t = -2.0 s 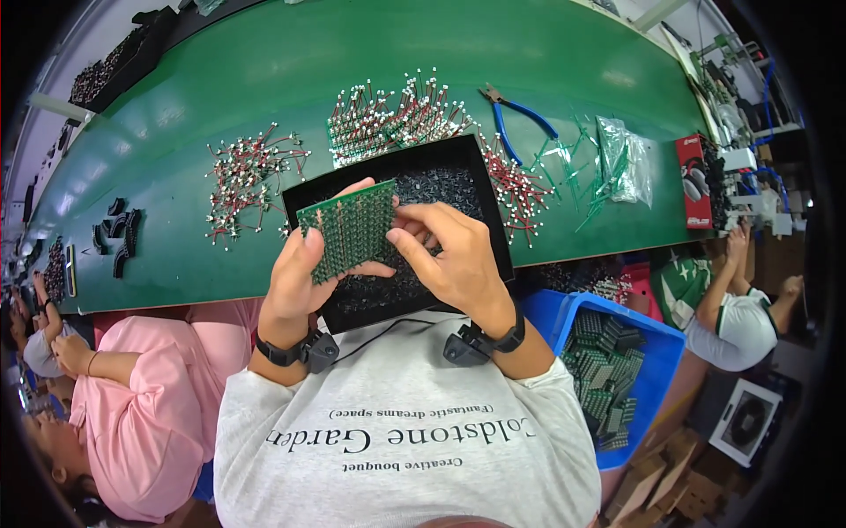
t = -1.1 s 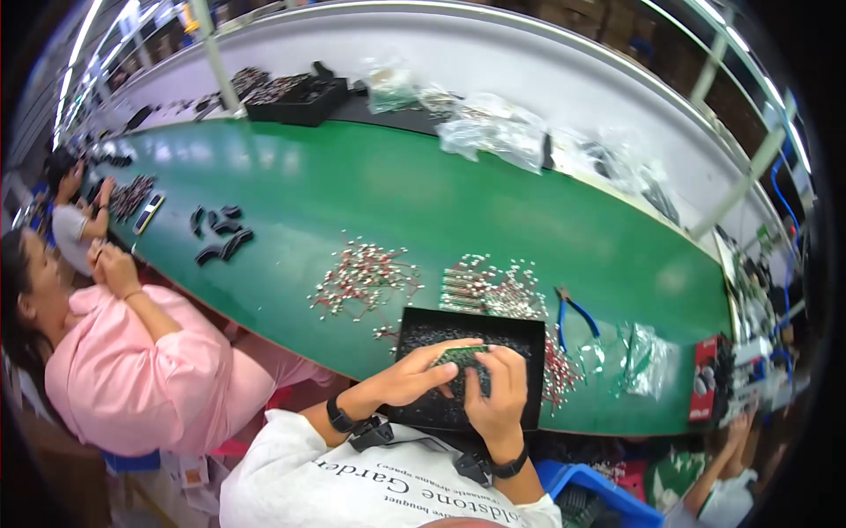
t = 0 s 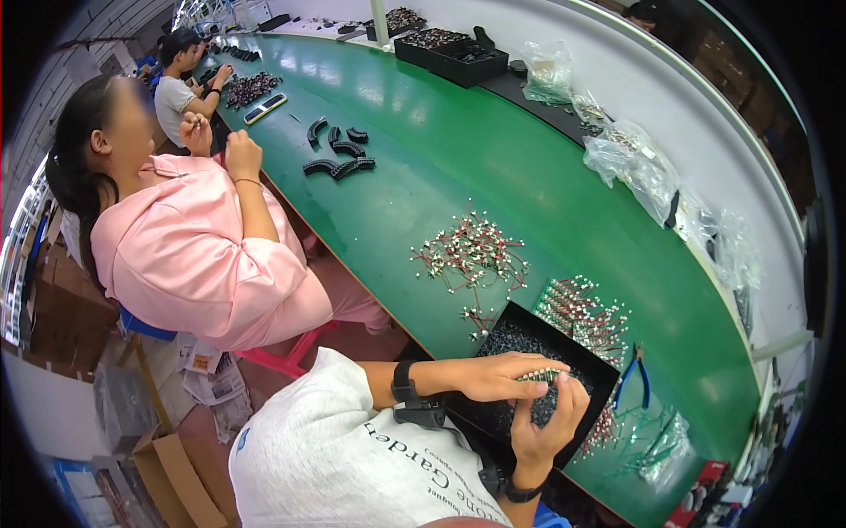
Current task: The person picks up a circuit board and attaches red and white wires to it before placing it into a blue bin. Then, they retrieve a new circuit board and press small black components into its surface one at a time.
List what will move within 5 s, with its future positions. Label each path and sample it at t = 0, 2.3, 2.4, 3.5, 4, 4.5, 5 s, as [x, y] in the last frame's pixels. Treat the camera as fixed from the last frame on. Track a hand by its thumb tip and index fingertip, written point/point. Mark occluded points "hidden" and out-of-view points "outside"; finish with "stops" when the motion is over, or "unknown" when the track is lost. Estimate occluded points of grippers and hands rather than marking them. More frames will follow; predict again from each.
green circuit board: [542, 378] [554, 358] [554, 360] [528, 362] stops
left hand: [542, 391]/[565, 362] [545, 337]/[569, 346] [546, 339]/[570, 348] [527, 323]/[551, 345] [531, 331]/[550, 351] [533, 335]/[552, 353] [529, 324]/[551, 352]
right hand: [534, 390]/[556, 376] [520, 388]/[541, 370] [520, 389]/[542, 370] [504, 389]/[545, 365] [503, 390]/[554, 366] [505, 388]/[551, 363] [516, 388]/[563, 362]

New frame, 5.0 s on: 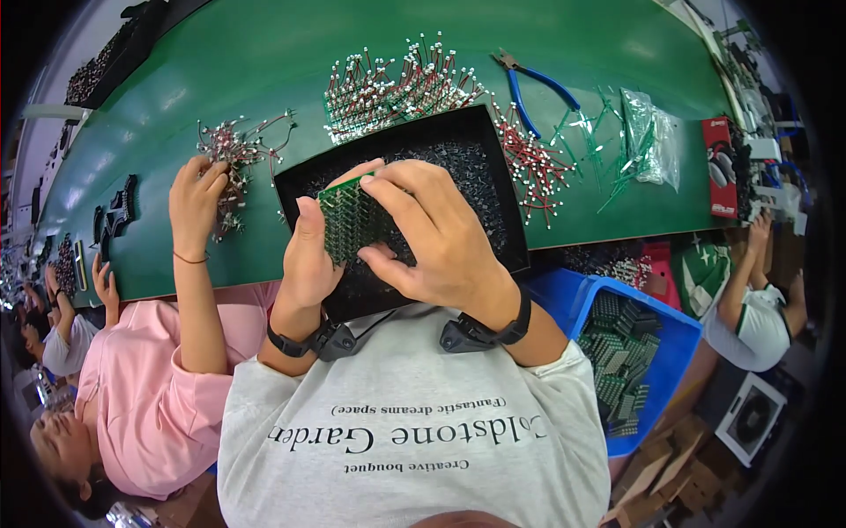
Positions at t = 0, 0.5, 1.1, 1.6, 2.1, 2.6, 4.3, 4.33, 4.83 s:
left hand: [290, 193]/[379, 168] [291, 192]/[373, 162] [293, 196]/[375, 161] [283, 197]/[370, 162] [268, 191]/[363, 159] stops
right hand: [373, 249]/[371, 183] [384, 242]/[384, 191] [393, 235]/[395, 181] [403, 228]/[409, 166] [392, 235]/[378, 198] [387, 237]/[371, 184] [415, 211]/[412, 169] [410, 214]/[408, 168] [410, 222]/[401, 180]

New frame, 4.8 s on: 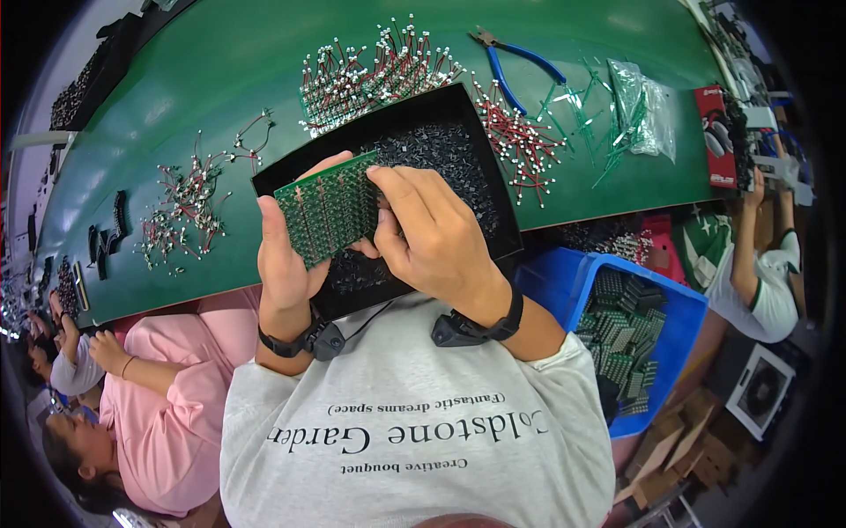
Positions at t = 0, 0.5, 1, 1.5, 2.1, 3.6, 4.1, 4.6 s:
left hand: [245, 191]/[340, 154] [246, 192]/[340, 150] [246, 195]/[329, 146] [258, 192]/[343, 151] [257, 191]/[338, 149] [261, 190]/[329, 146] [261, 179]/[345, 142] [278, 186]/[340, 139]
right hand: [391, 212]/[376, 169] [403, 197]/[404, 189] [342, 244]/[327, 175] [356, 227]/[351, 185] [343, 251]/[320, 190] [344, 272]/[315, 204] [347, 226]/[322, 198] [353, 227]/[339, 205]

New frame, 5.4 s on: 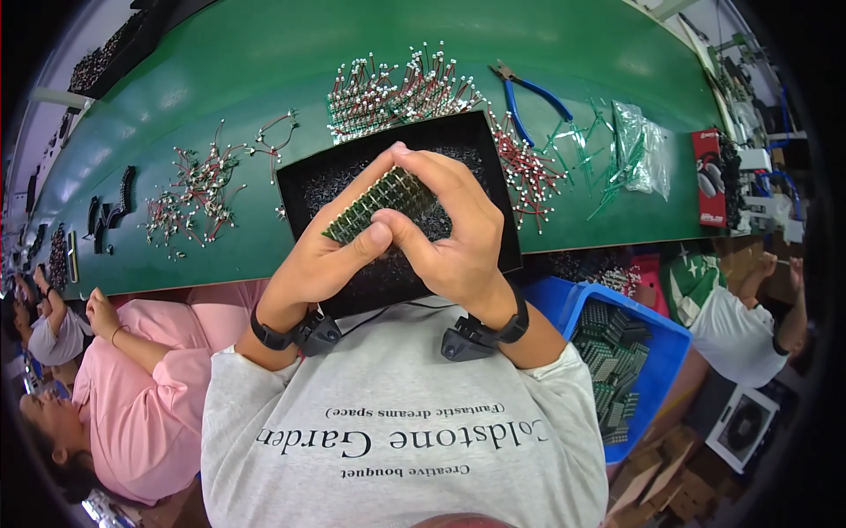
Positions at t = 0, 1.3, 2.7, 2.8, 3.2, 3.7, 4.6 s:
green circuit board: [377, 207] [343, 198] [340, 200] [340, 199] [344, 205] [345, 220] [340, 229]
left hand: [386, 231]/[393, 153] [350, 220]/[360, 159] [353, 215]/[361, 158] [355, 216]/[362, 158] [361, 231]/[356, 141] [347, 228]/[370, 157] [358, 267]/[359, 148]
right hand: [383, 215]/[398, 154] [385, 249]/[367, 211] [369, 258]/[346, 220] [368, 257]/[340, 222] [370, 219]/[363, 204] [357, 219]/[356, 223] [379, 214]/[375, 200]

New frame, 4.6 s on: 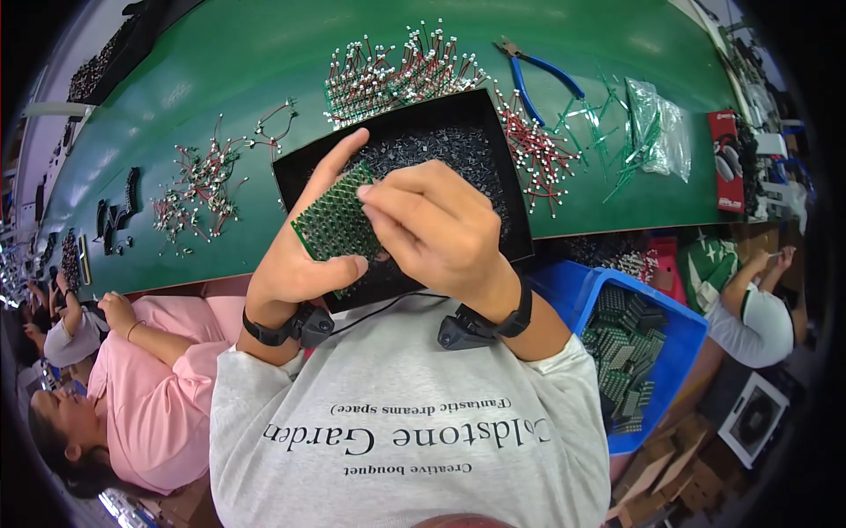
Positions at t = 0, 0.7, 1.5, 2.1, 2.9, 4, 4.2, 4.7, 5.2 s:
green circuit board: [338, 220] [352, 229] [360, 231] [362, 234] [346, 220] [354, 227] stops
left hand: [358, 261]/[356, 135] [364, 264]/[386, 148] [380, 270]/[402, 154] [377, 268]/[400, 159] [268, 192]/[379, 136] [306, 195]/[389, 141] [282, 182]/[382, 138] [303, 187]/[390, 140] [292, 187]/[384, 135]
right hand: [379, 204]/[372, 189] [384, 220]/[379, 211] [383, 249]/[370, 229] [389, 218]/[386, 210] [357, 236]/[343, 217] [371, 232]/[359, 218] [381, 229]/[372, 215] [379, 229]/[366, 215] [380, 224]/[372, 212]

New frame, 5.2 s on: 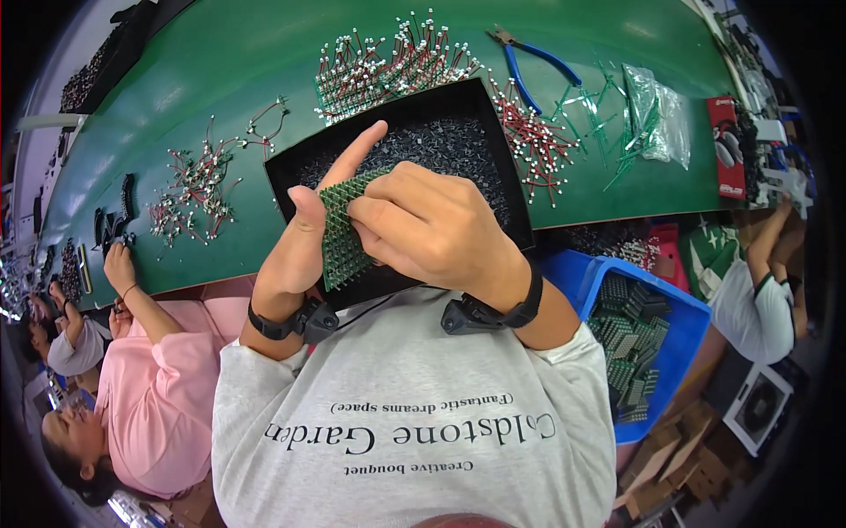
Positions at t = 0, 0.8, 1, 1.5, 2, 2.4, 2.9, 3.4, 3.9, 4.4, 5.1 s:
green circuit board: [349, 227] [355, 228] [347, 222] [354, 223] [343, 220] [322, 214] [326, 217] [321, 219] [327, 217] [333, 217] [344, 219]
left hand: [281, 189]/[376, 130] [273, 176]/[380, 134] [256, 172]/[369, 128] [265, 175]/[380, 137] [247, 183]/[367, 133] [212, 182]/[354, 132] [224, 170]/[364, 139] [215, 174]/[358, 139] [228, 169]/[359, 138] [230, 172]/[365, 136] [258, 163]/[373, 139]
right hand: [375, 222]/[366, 210] [393, 228]/[378, 216] [397, 213]/[381, 199] [403, 215]/[401, 210] [398, 202]/[388, 186] [403, 200]/[398, 191] [371, 240]/[351, 216] [372, 231]/[355, 215] [394, 218]/[384, 210] [385, 216]/[375, 209] [376, 229]/[366, 219]

